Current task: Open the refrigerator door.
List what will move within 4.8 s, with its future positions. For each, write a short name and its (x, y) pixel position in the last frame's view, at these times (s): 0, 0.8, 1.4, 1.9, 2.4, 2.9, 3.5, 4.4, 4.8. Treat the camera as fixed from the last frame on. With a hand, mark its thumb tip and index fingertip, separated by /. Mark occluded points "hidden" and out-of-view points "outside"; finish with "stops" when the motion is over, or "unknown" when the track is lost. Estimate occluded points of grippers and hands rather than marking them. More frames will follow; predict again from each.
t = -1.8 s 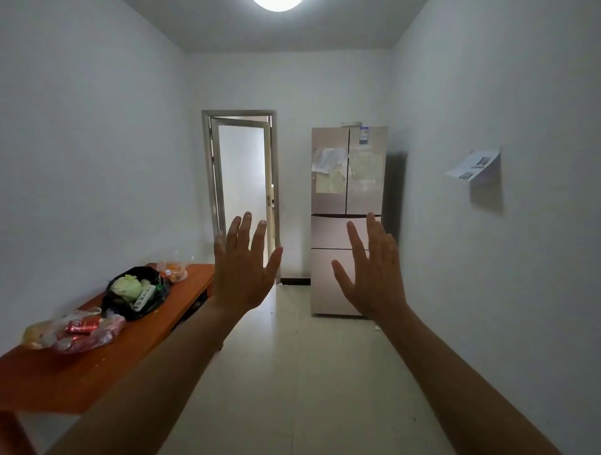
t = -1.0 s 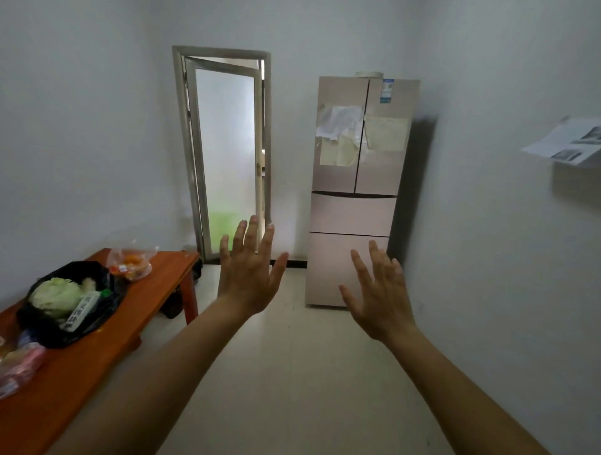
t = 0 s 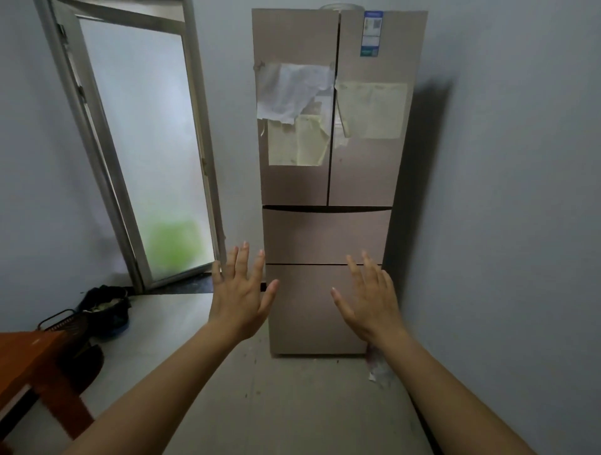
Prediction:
upper right refrigerator door with blue sticker: (372, 113) (372, 113) (364, 145) (365, 141) (368, 130) (408, 124) (425, 125) (369, 130) (369, 130)
left hand: (275, 280)/(260, 251) (320, 207)/(315, 195) (316, 221)/(309, 217) (315, 219)/(312, 209) (344, 173)/(346, 173) (396, 185)/(397, 190) (421, 195)/(426, 191) (293, 186)/(289, 171) (292, 182)/(280, 189)
right hand: (335, 288)/(350, 256) (340, 206)/(350, 200) (340, 203)/(336, 203) (352, 210)/(343, 211) (369, 216)/(367, 219) (410, 218)/(422, 218) (430, 214)/(440, 204) (324, 171)/(328, 172) (323, 172)/(329, 176)

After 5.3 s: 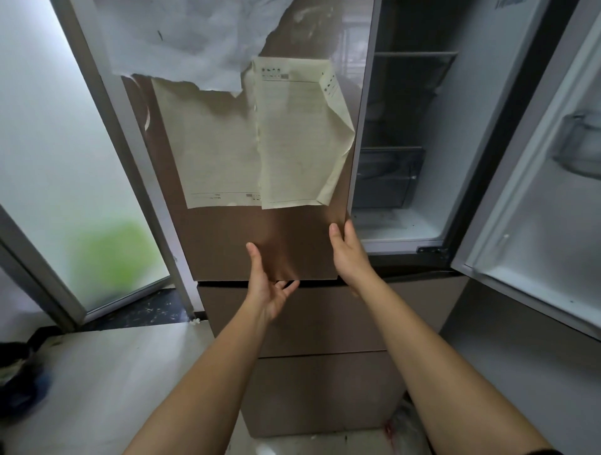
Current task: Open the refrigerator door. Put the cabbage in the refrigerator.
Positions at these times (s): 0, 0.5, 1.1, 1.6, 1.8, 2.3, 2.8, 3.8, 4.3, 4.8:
upper left refrigerator door with torn papers: (244, 108) (245, 115) (242, 138) (224, 140) (170, 166) (75, 149) (56, 127) (90, 107) stops
left hand: (251, 241)/(273, 252) (255, 236)/(267, 252) (246, 253)/(276, 263) (193, 305)/(221, 295) (155, 352)/(162, 317) (37, 359)/outside outside unknown
right hand: (335, 222)/(347, 214) (332, 232)/(346, 214) (331, 278)/(341, 251) (315, 308)/(321, 267) (292, 344)/(291, 290) (210, 346)/(210, 301) (151, 356)/(134, 311) unknown

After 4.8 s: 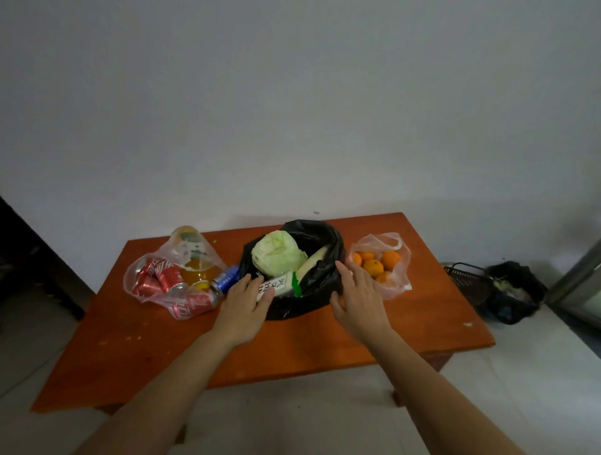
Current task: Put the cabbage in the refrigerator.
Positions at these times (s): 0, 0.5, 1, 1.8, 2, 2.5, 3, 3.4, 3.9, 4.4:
pale green cabbage: (277, 253) (277, 253) (276, 250) (299, 220) (354, 243) hidden hidden hidden hidden hidden
left hand: (273, 288)/(262, 274) (252, 240)/(252, 259) (258, 240)/(273, 256) (289, 210)/(304, 223) (340, 223)/(360, 237) unknown
right hand: (334, 292)/(340, 263) (291, 223)/(301, 226) (277, 225)/(293, 233) (308, 209)/(330, 213) (370, 242)/(405, 238) unknown

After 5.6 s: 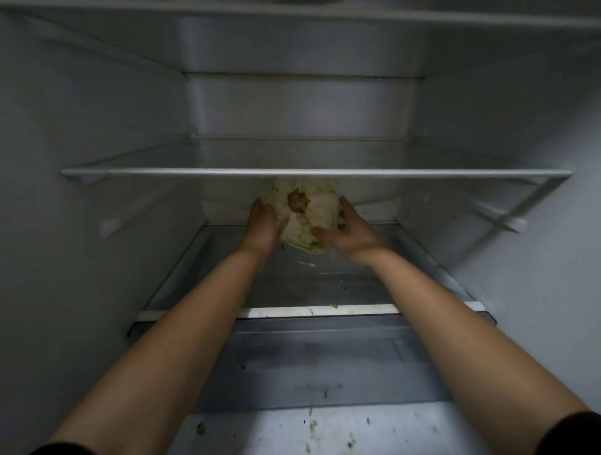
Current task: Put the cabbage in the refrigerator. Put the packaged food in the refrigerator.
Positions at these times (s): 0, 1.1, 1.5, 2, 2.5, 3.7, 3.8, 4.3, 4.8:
right hand: (312, 230)/(331, 199) outside unknown

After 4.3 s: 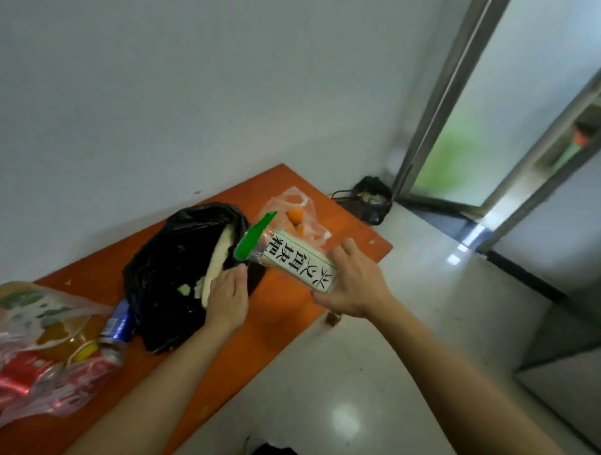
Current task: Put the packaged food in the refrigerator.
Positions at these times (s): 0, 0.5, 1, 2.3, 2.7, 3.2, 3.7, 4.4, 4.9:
white and green food packet: (291, 256) outside outside hidden hidden hidden hidden hidden hidden
left hand: (240, 265)/(245, 272) outside outside unknown
right hand: (311, 291)/(329, 262) outside outside unknown

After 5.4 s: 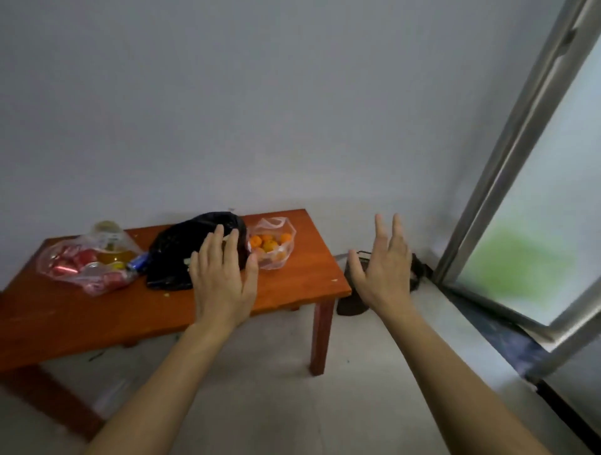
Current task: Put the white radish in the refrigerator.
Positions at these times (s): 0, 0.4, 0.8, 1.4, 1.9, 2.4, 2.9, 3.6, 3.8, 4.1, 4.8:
long white radish: hidden (211, 246) (211, 246) (210, 243) (210, 244) (186, 226) (174, 196) (292, 213) (379, 301) outside hidden
left hand: (250, 255)/(232, 233) (198, 202)/(184, 193) (188, 229)/(180, 225) (207, 249)/(205, 254) (209, 251)/(207, 249) (183, 226)/(178, 220) (153, 198)/(153, 215) (271, 197)/(272, 214) (344, 255)/(344, 276) (578, 437)/(553, 453) unknown
right hand: (352, 250)/(382, 216) (274, 194)/(285, 182) (226, 211)/(220, 208) (226, 238)/(227, 244) (222, 234)/(228, 251) (195, 218)/(209, 237) (180, 190)/(197, 195) (314, 202)/(343, 222) (418, 299)/(461, 335) outside unknown

